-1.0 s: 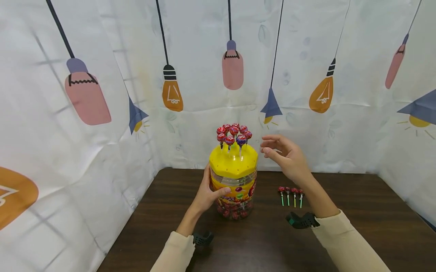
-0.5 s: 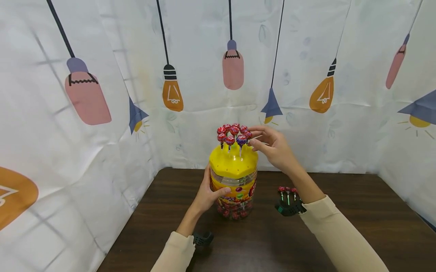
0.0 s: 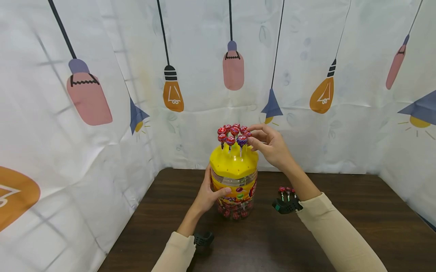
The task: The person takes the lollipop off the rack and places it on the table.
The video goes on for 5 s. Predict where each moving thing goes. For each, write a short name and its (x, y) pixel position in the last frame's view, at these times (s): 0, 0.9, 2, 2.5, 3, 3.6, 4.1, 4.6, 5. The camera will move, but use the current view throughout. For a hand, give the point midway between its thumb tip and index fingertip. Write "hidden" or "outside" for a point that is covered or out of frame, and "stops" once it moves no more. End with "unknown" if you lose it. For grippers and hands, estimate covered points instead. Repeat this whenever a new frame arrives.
red lollipop with yellow stick: (249, 137) (256, 136) (279, 154) (290, 166) (299, 173) (307, 177) (310, 181) (311, 189) (310, 191)
right hand: (242, 135) (252, 133) (275, 152) (287, 164) (297, 171) (304, 176) (307, 181) (308, 188) (306, 191)

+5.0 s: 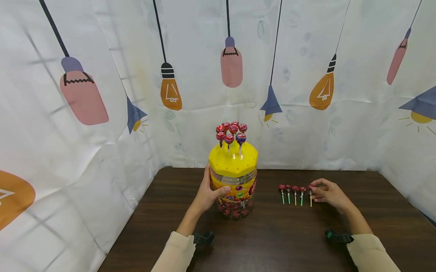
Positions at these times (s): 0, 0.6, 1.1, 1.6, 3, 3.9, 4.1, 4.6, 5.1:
purple lollipop with white stick: (240, 141) (240, 141) (240, 141) (240, 141) (240, 141) (240, 137) (242, 134) (248, 132) (257, 135)
right hand: (307, 189) (304, 190) (306, 191) (297, 177) (235, 138) (234, 134) (236, 131) (242, 129) (250, 133)

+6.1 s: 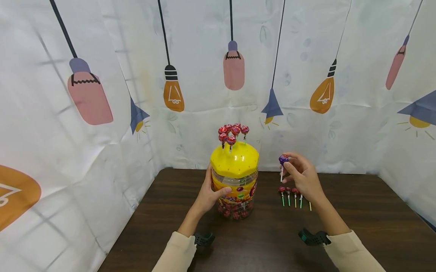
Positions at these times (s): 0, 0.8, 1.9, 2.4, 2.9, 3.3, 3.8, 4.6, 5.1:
purple lollipop with white stick: (283, 162) (299, 171) (314, 181) (316, 189) (315, 191) (314, 193) (312, 192) (312, 192) hidden
right hand: (278, 160) (295, 169) (311, 181) (313, 188) (312, 191) (310, 193) (312, 194) (300, 172) (268, 154)

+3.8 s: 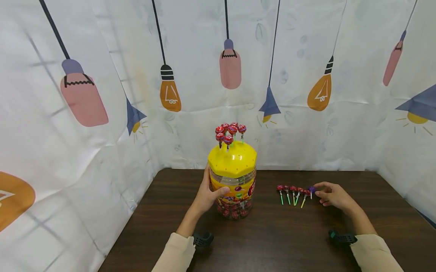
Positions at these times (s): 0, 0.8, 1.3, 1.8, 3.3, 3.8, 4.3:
red lollipop with green stick: (242, 131) (242, 131) (242, 131) (242, 131) (248, 124) (261, 135) (274, 151)
right hand: (311, 192) (298, 170) (266, 152) (242, 129) (240, 122) (255, 133) (268, 150)

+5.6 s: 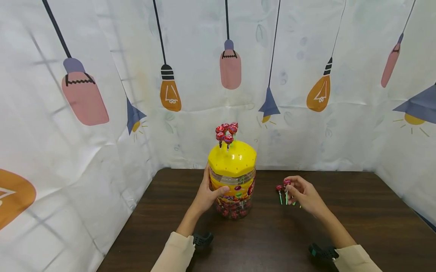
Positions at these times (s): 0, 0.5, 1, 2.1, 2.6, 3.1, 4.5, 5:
red lollipop with green stick: (287, 185) (284, 194) (283, 200) (280, 205) stops
right hand: (280, 185) (278, 194) (276, 201) (276, 207) (278, 201) (265, 177) (220, 140) (222, 138)

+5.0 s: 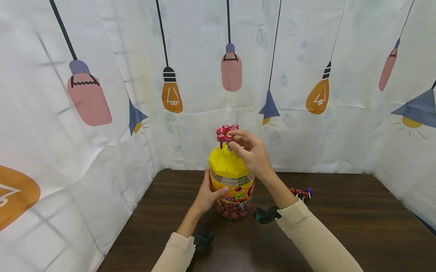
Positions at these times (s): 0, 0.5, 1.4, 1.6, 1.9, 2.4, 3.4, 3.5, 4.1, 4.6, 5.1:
red lollipop with yellow stick: (229, 141) (230, 135) (248, 142) (254, 144) (264, 147) (284, 161) (290, 192) (290, 195) (290, 204) (289, 210) (289, 210)
right hand: (223, 139) (224, 134) (242, 141) (248, 143) (259, 147) (280, 160) (285, 193) (285, 194) (284, 204) (283, 209) (282, 193)

